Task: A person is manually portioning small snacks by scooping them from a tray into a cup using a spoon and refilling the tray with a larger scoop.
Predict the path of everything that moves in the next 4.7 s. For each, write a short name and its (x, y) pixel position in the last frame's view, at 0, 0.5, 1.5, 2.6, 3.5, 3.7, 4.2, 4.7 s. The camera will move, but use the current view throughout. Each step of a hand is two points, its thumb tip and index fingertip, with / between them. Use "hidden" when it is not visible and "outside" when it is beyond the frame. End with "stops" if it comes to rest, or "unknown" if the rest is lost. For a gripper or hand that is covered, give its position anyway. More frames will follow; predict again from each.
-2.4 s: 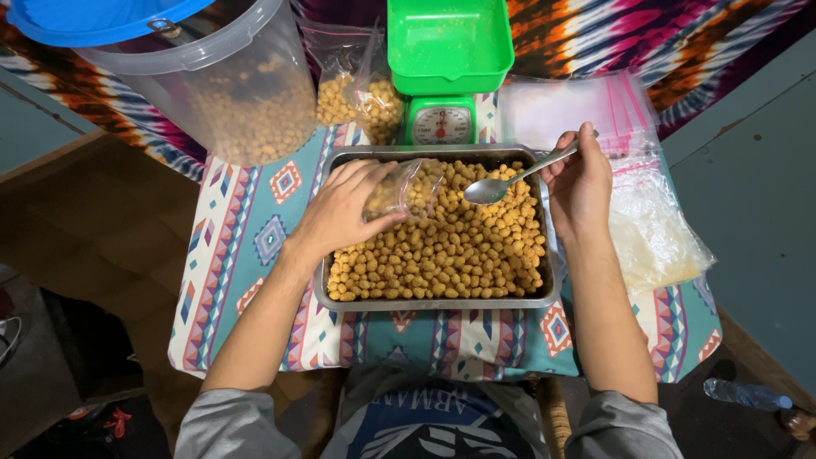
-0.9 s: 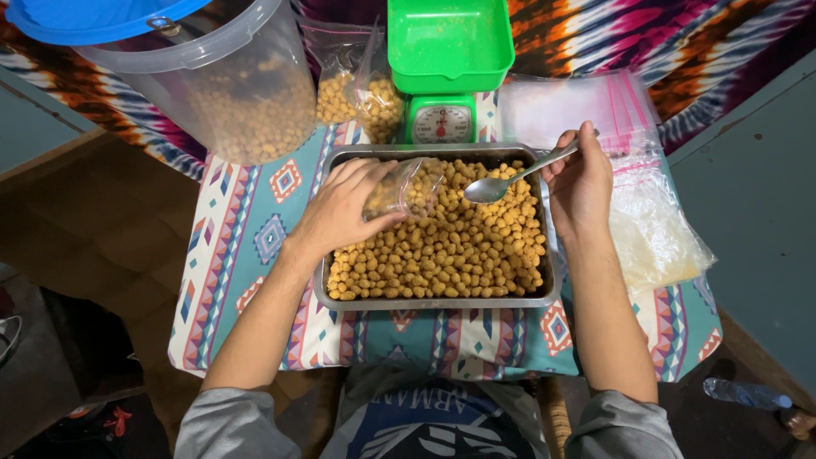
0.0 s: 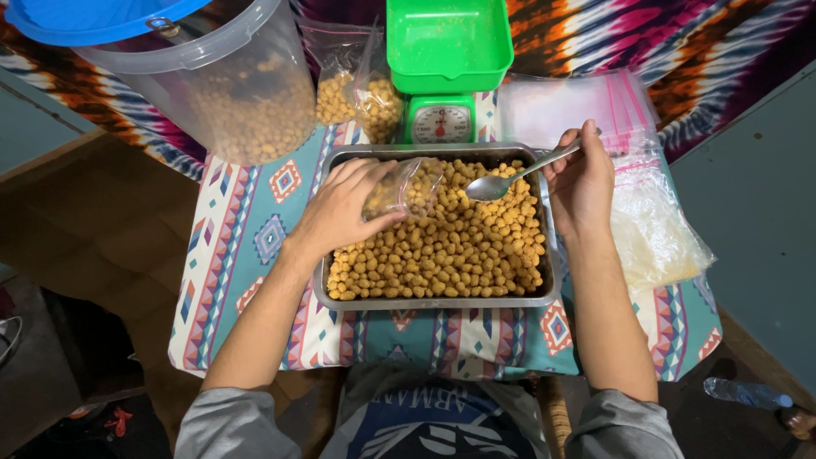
metal spoon: (527, 170) (526, 170) (512, 189) (504, 191) (516, 174) (519, 173) (481, 185) (472, 192)
right hand: (592, 122)/(562, 141) (592, 123)/(563, 140) (550, 141)/(527, 166) (549, 137)/(521, 161) (580, 128)/(548, 153) (577, 130)/(547, 148) (514, 155)/(496, 172) (506, 161)/(486, 184)

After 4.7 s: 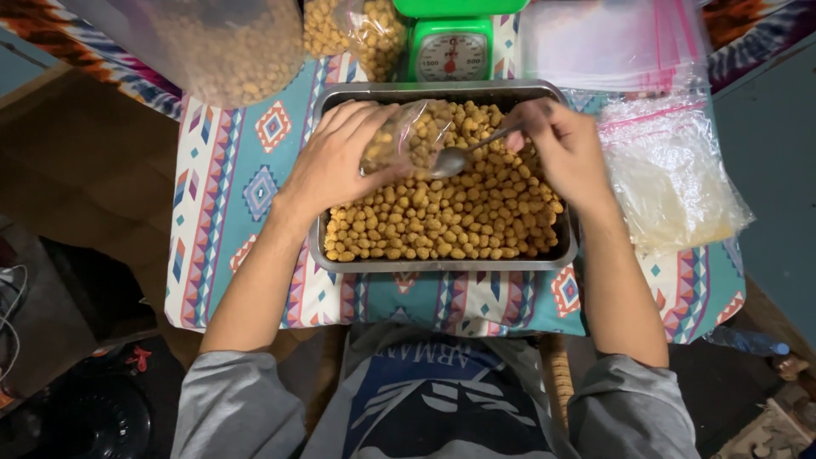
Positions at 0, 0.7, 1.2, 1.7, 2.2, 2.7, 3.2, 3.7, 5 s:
metal spoon: (487, 140) (505, 137) (504, 135) (510, 114) (501, 126) (505, 136) (503, 121) (545, 115) (517, 130)
right hand: (530, 103)/(504, 130) (547, 88)/(524, 134) (560, 89)/(543, 114) (555, 87)/(532, 111) (542, 91)/(520, 116) (552, 87)/(531, 126) (563, 91)/(539, 109) (616, 68)/(577, 90) (570, 78)/(542, 100)

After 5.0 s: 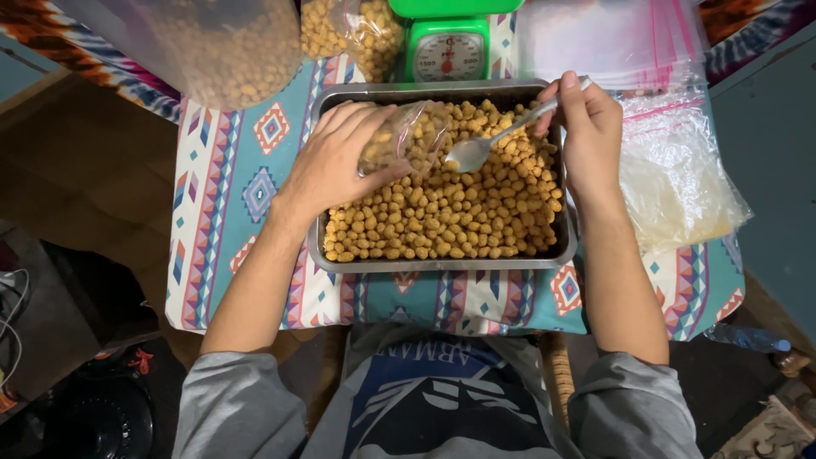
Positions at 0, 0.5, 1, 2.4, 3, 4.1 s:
metal spoon: (514, 128) (500, 126) (517, 124) (506, 125) (512, 127) (513, 107)
right hand: (566, 75)/(538, 97) (561, 86)/(535, 110) (557, 80)/(528, 103) (550, 81)/(521, 108) (561, 73)/(531, 109) (562, 85)/(528, 102)

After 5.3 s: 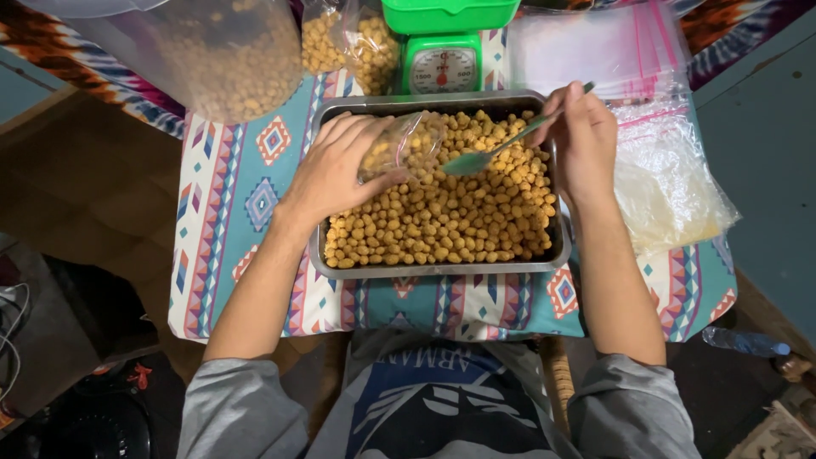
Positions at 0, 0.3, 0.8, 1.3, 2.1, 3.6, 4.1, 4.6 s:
metal spoon: (515, 138) (498, 113) (498, 135) (518, 146) (538, 122) (498, 130) (510, 141) (521, 120)
left hand: (405, 181)/(392, 120) (406, 182)/(392, 120) (406, 181)/(394, 121) (407, 181)/(393, 121) (402, 211)/(384, 168) (520, 351)/(540, 335) (302, 281)/(284, 271) (320, 218)/(297, 185)
right hand: (572, 87)/(545, 112) (537, 98)/(514, 113) (542, 98)/(511, 122) (566, 87)/(536, 116) (601, 80)/(572, 100) (531, 100)/(515, 110) (550, 105)/(541, 116) (563, 69)/(540, 88)

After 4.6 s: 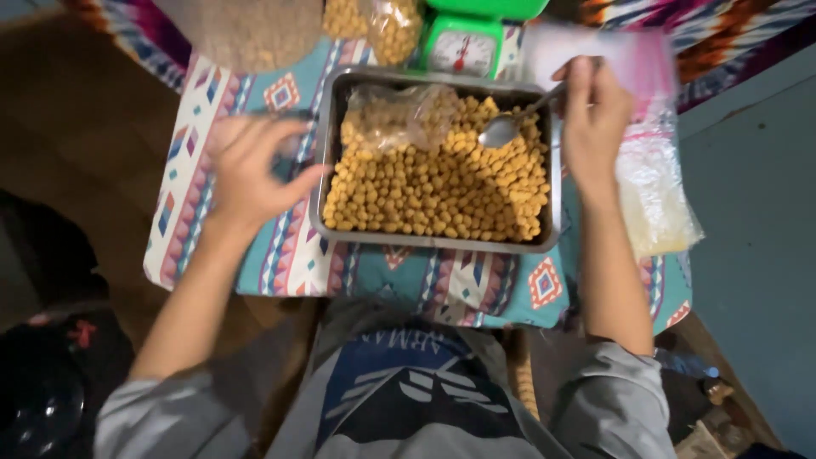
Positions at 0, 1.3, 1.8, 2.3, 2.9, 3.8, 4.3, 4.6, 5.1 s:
metal spoon: (535, 106) (508, 117) (528, 108) (523, 111) (521, 112) (520, 114) (540, 107) (525, 105) (513, 105)
left hand: (331, 167)/(312, 131) (433, 161)/(438, 80) (392, 101)/(365, 114) (387, 98)/(367, 117) (405, 120)/(364, 130) (401, 124)/(403, 78) (395, 117)/(381, 116) (399, 117)/(369, 127) (402, 120)/(374, 126)
right hand: (583, 61)/(557, 79) (568, 78)/(543, 94) (590, 72)/(561, 87) (582, 73)/(551, 92) (575, 75)/(548, 93) (573, 77)/(545, 94) (602, 80)/(564, 91) (576, 78)/(542, 91) (548, 84)/(525, 105)

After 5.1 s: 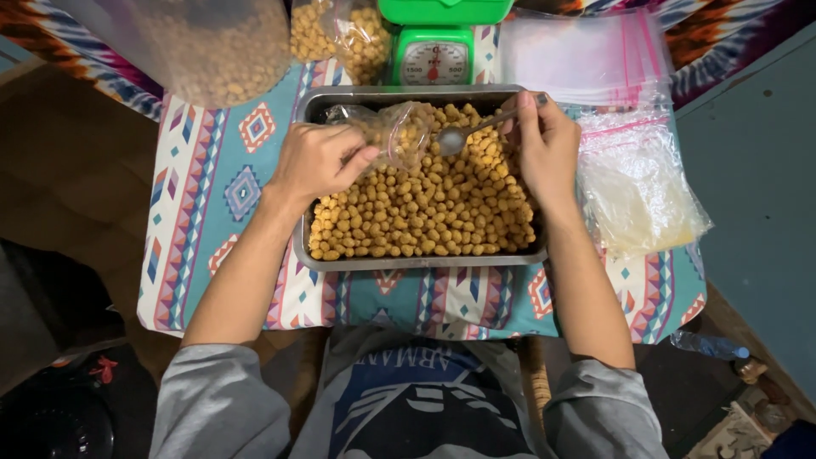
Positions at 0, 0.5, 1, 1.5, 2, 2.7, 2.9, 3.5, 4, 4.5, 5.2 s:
metal spoon: (490, 124) (499, 129) (497, 133) (505, 137) stops
left hand: (376, 150)/(350, 158) (374, 146)/(347, 160) (378, 151)/(352, 158) (379, 151)/(355, 156) (379, 151)/(353, 155) (380, 149)/(353, 157) (380, 150)/(353, 158) (382, 149)/(354, 157) (382, 149)/(355, 156) (381, 152)/(354, 158) (398, 165)/(376, 94)
right hand: (524, 100)/(502, 122) (545, 88)/(520, 107) (559, 90)/(527, 112) (566, 83)/(533, 106) (562, 85)/(532, 107) stops

